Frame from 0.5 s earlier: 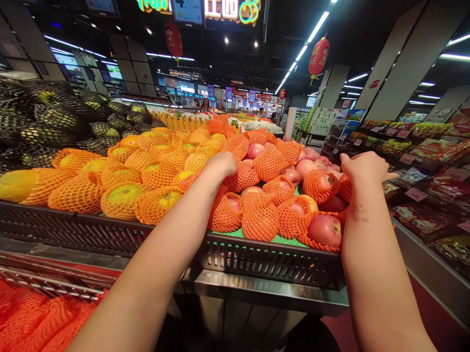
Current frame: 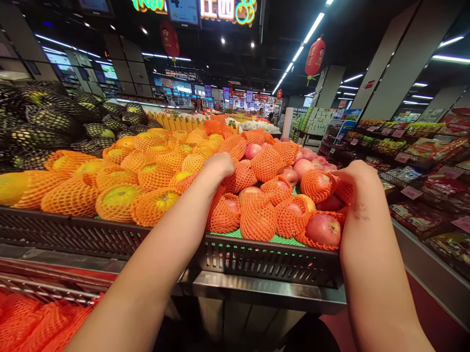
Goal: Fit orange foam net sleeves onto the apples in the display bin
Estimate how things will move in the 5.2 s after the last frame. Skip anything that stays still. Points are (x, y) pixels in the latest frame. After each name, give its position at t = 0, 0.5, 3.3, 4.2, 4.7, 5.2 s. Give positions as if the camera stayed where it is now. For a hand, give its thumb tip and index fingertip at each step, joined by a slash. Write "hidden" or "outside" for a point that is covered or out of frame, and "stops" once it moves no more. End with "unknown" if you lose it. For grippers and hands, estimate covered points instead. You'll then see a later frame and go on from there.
red apple: (289, 176) (289, 176) hidden (296, 161) (300, 153) (276, 189)
orange foam net sleeve: hidden hidden (249, 134) (285, 143) (270, 122) (263, 135)
left hand: (230, 169)/(230, 168) (232, 170)/(229, 166) (235, 146)/(230, 140) (278, 142)/(267, 156) (261, 129)/(256, 140) (242, 136)/(248, 125)

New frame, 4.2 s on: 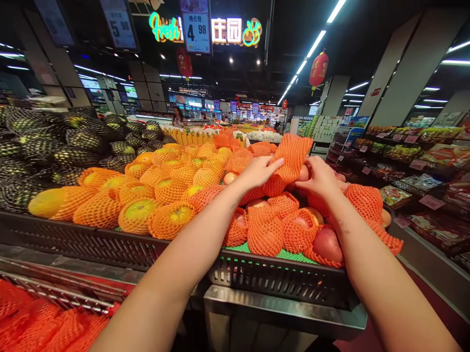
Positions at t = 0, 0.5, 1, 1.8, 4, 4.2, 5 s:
red apple: (302, 174) (305, 167) (282, 203) (283, 203) hidden hidden hidden
orange foam net sleeve: (291, 158) (276, 139) (269, 151) (288, 171) (282, 199) (279, 199) (283, 193)
left hand: (283, 158)/(273, 170) (267, 146)/(262, 156) (249, 152)/(255, 142) (287, 164)/(285, 152) (276, 193)/(269, 192) (275, 198)/(269, 192) (266, 202)/(256, 196)
right hand: (296, 182)/(301, 168) (299, 163)/(308, 167) (275, 192)/(278, 196) (315, 145)/(293, 158) unknown

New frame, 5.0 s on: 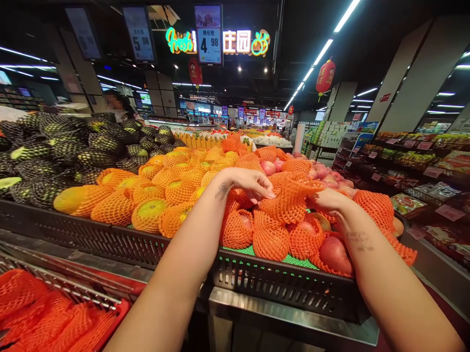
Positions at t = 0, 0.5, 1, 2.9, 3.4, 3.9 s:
orange foam net sleeve: (289, 198) (301, 212) (307, 193) (306, 172) (300, 170) (301, 171)
left hand: (273, 205)/(263, 199) (283, 213)/(276, 207) (294, 188)/(289, 192) (299, 162)/(289, 162) (284, 158)/(281, 154) (299, 189)/(302, 152)
right hand: (290, 193)/(288, 189) (296, 198)/(295, 194) (297, 177)/(296, 180) (303, 170)/(300, 163) (311, 163)/(303, 163) (316, 150)/(298, 164)

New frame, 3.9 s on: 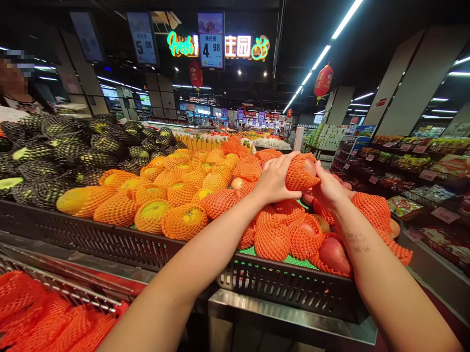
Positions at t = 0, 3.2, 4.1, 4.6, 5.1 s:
red apple: (301, 173) hidden (306, 198) stops
orange foam net sleeve: (301, 173) hidden (306, 198) stops
yellow apple: hidden (291, 141) (311, 161) (319, 166) (318, 165)
left hand: (300, 191)/(302, 155) (304, 154)/(272, 126) (313, 180)/(308, 150) (253, 159)/(254, 160) (266, 176)/(250, 171)
right hand: (316, 154)/(298, 166) (296, 208)/(293, 186) (319, 163)/(307, 156) (335, 153)/(323, 155) (333, 156)/(315, 156)

